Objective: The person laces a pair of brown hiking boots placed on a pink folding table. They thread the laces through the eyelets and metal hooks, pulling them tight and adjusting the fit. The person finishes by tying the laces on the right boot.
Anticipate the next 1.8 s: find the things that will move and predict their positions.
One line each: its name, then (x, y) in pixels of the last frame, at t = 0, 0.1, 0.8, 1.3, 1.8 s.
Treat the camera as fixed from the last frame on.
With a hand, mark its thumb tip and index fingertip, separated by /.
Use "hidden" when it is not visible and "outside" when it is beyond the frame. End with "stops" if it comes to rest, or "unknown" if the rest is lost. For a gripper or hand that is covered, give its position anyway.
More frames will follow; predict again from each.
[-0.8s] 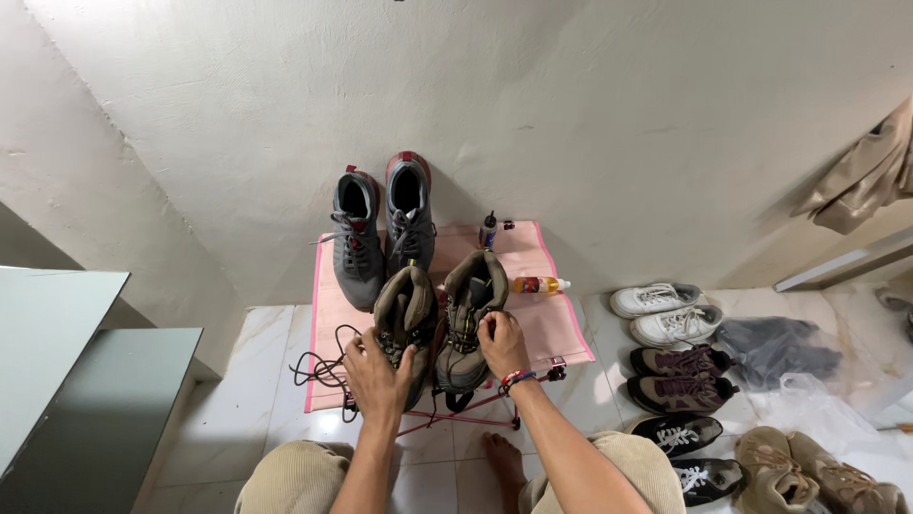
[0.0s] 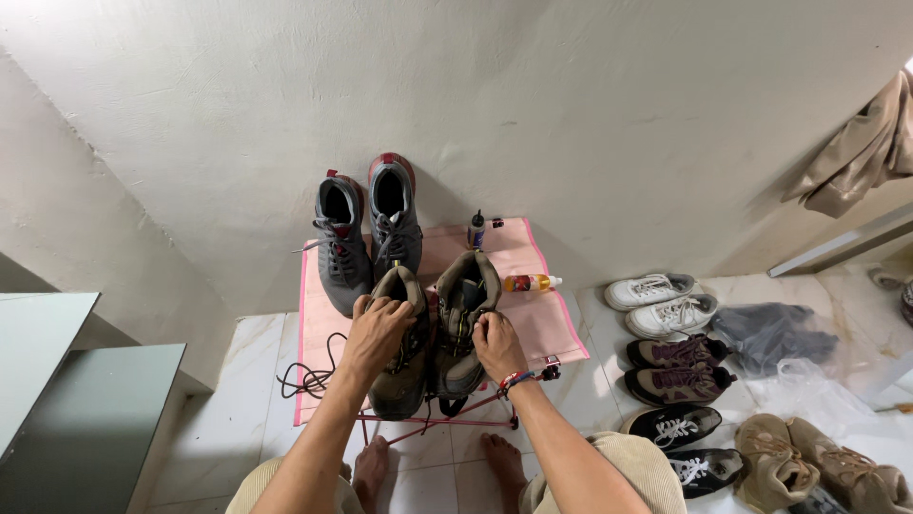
left hand: (417, 319)/(405, 316) (412, 313)/(404, 323) (482, 380)/(449, 337) (457, 389)/(458, 341) (464, 380)/(463, 343)
right hand: (477, 324)/(481, 324) (477, 324)/(481, 324) (472, 322)/(478, 321) (472, 316)/(475, 317) (461, 311)/(468, 317)

